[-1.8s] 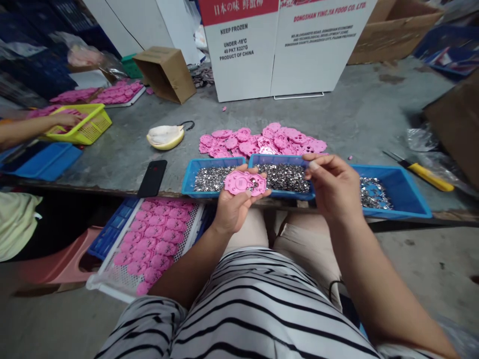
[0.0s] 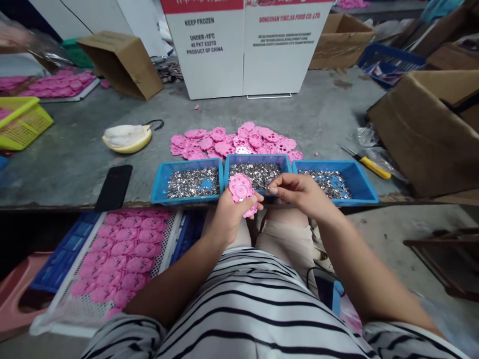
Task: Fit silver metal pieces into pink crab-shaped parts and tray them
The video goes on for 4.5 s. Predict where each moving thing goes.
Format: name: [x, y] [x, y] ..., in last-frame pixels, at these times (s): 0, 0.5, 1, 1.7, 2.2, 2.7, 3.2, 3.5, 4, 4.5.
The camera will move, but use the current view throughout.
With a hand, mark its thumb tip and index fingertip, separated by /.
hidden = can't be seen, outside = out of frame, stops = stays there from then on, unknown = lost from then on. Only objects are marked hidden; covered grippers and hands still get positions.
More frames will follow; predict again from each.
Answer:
pink crab-shaped plastic part: [242, 193] [240, 195] [239, 195] [247, 203] [251, 202] [255, 200] [256, 201] [256, 202] [254, 200] [251, 202]
small silver metal piece: [267, 190] [256, 196] [258, 194] [259, 207] hidden hidden hidden hidden hidden hidden
left hand: [262, 196]/[252, 189] [260, 199]/[247, 190] [261, 200]/[249, 190] [272, 210]/[255, 197] [256, 210]/[254, 191] [260, 204]/[264, 187] [263, 204]/[264, 181] [266, 205]/[263, 182] [257, 205]/[258, 182] [265, 209]/[258, 195]
right hand: [267, 189]/[270, 195] [262, 199]/[253, 203] [262, 198]/[257, 199] [260, 205]/[265, 212] [260, 196]/[265, 205] [257, 198]/[258, 205] [257, 200]/[262, 206] [255, 202]/[264, 209] [254, 199]/[260, 205] [259, 192]/[262, 198]

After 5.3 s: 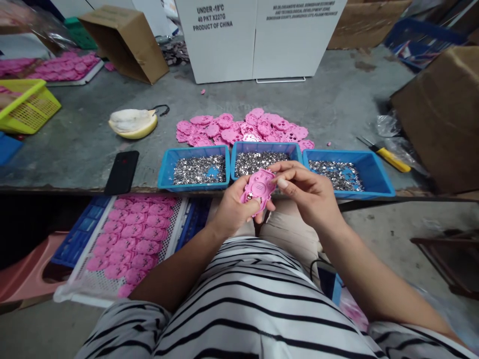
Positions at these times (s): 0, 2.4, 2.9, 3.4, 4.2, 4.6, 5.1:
pink crab-shaped plastic part: hidden hidden hidden hidden [258, 198] [248, 186] [253, 189]
right hand: [276, 179]/[275, 188] [245, 212]/[246, 217] [269, 142]/[269, 146] [281, 129]/[285, 131] [277, 160]/[272, 163] [283, 158]/[280, 161] [270, 166]/[278, 167]

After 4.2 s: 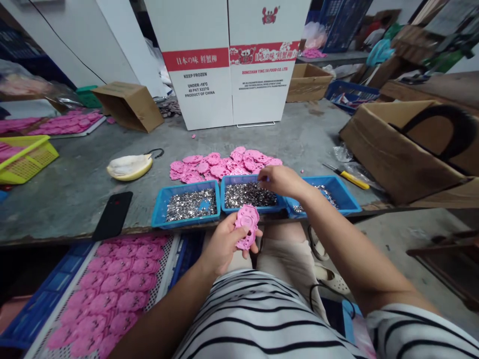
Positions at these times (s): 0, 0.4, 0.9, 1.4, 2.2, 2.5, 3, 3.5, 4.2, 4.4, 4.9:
pink crab-shaped plastic part: [246, 226] [237, 216] [242, 218] [240, 212] [237, 211] [241, 214] [244, 215] [245, 215] [242, 215] [241, 214] [232, 215]
small silver metal piece: hidden hidden [258, 199] [250, 211] [251, 218] [253, 220] [252, 220] hidden hidden hidden hidden
left hand: [256, 225]/[253, 219] [246, 216]/[244, 214] [253, 219]/[248, 214] [260, 215]/[249, 210] [255, 218]/[242, 214] [251, 218]/[245, 212] [242, 211]/[245, 197] [244, 210]/[246, 200] [239, 212]/[240, 198] [237, 211]/[241, 199] [229, 212]/[235, 206]
right hand: [260, 190]/[257, 192] [266, 188]/[264, 190] [254, 196]/[261, 196] [256, 211]/[258, 208] [257, 222]/[254, 223] [258, 218]/[257, 223] [251, 217]/[257, 222] [248, 218]/[255, 222] [243, 218]/[252, 221] [247, 211]/[252, 208] [260, 190]/[258, 192]

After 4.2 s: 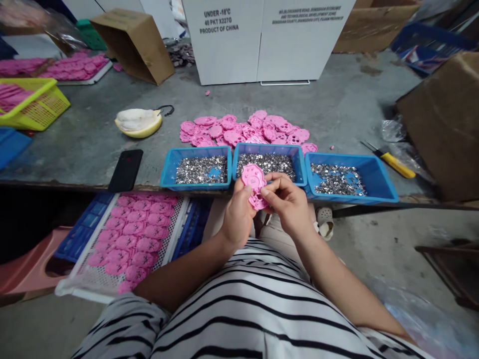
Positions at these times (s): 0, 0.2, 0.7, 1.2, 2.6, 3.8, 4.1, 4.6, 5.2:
pink crab-shaped plastic part: [255, 186] [254, 185] [245, 186] [243, 186] [241, 178] [249, 180] [248, 180] [228, 179] [242, 182]
left hand: [253, 183]/[255, 168] [251, 182]/[256, 169] [242, 182]/[248, 177] [244, 183]/[247, 176] [258, 185]/[244, 178] [229, 174]/[252, 158] [226, 176]/[250, 156] [211, 175]/[237, 168] [227, 178]/[249, 175]
right hand: [257, 191]/[266, 195] [262, 183]/[268, 181] [278, 163]/[274, 166] [276, 163]/[272, 165] [258, 188]/[264, 190] [256, 185]/[262, 191] [256, 184]/[261, 192] [301, 157]/[301, 153] [334, 172]/[328, 170]

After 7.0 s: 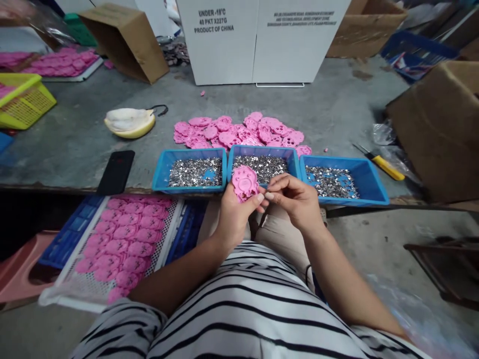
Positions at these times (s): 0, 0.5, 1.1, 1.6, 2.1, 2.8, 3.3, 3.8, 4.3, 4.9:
pink crab-shaped plastic part: [245, 184] [242, 184] [231, 182] [237, 184] [248, 190] [252, 193] [254, 197] [251, 194] [249, 191] [243, 184]
small silver metal piece: [266, 191] [262, 192] [249, 188] [251, 191] hidden hidden hidden hidden hidden [259, 190]
left hand: [268, 194]/[254, 184] [265, 194]/[251, 185] [253, 191]/[238, 182] [255, 195]/[240, 182] [249, 196]/[251, 175] [253, 202]/[254, 174] [256, 203]/[258, 180] [257, 201]/[257, 180] [255, 200]/[254, 182] [257, 197]/[246, 182]
right hand: [263, 195]/[270, 194] [264, 194]/[262, 193] [263, 200]/[248, 191] [253, 193]/[256, 198] [258, 188]/[261, 198] [257, 193]/[259, 200] [258, 197]/[263, 204] [259, 191]/[260, 200] [259, 196]/[257, 197] [263, 192]/[264, 194]

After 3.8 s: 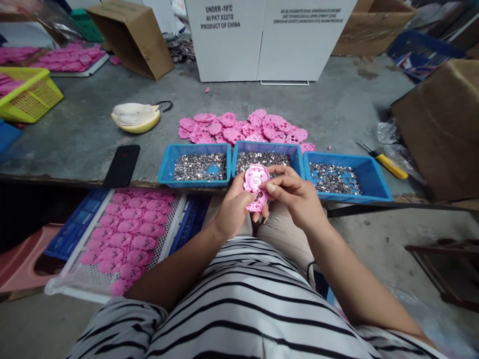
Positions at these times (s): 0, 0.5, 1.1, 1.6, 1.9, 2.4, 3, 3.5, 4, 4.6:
pink crab-shaped plastic part: [256, 187] [254, 185] [248, 178] [247, 179] [244, 180] [243, 180] [252, 184] [257, 187] stops
left hand: [262, 194]/[262, 175] [260, 193]/[259, 176] [262, 190]/[251, 176] [263, 193]/[252, 178] [265, 191]/[249, 179] [263, 190]/[248, 180] [255, 193]/[254, 172] [257, 194]/[255, 166] [258, 195]/[260, 167] [257, 196]/[259, 168]

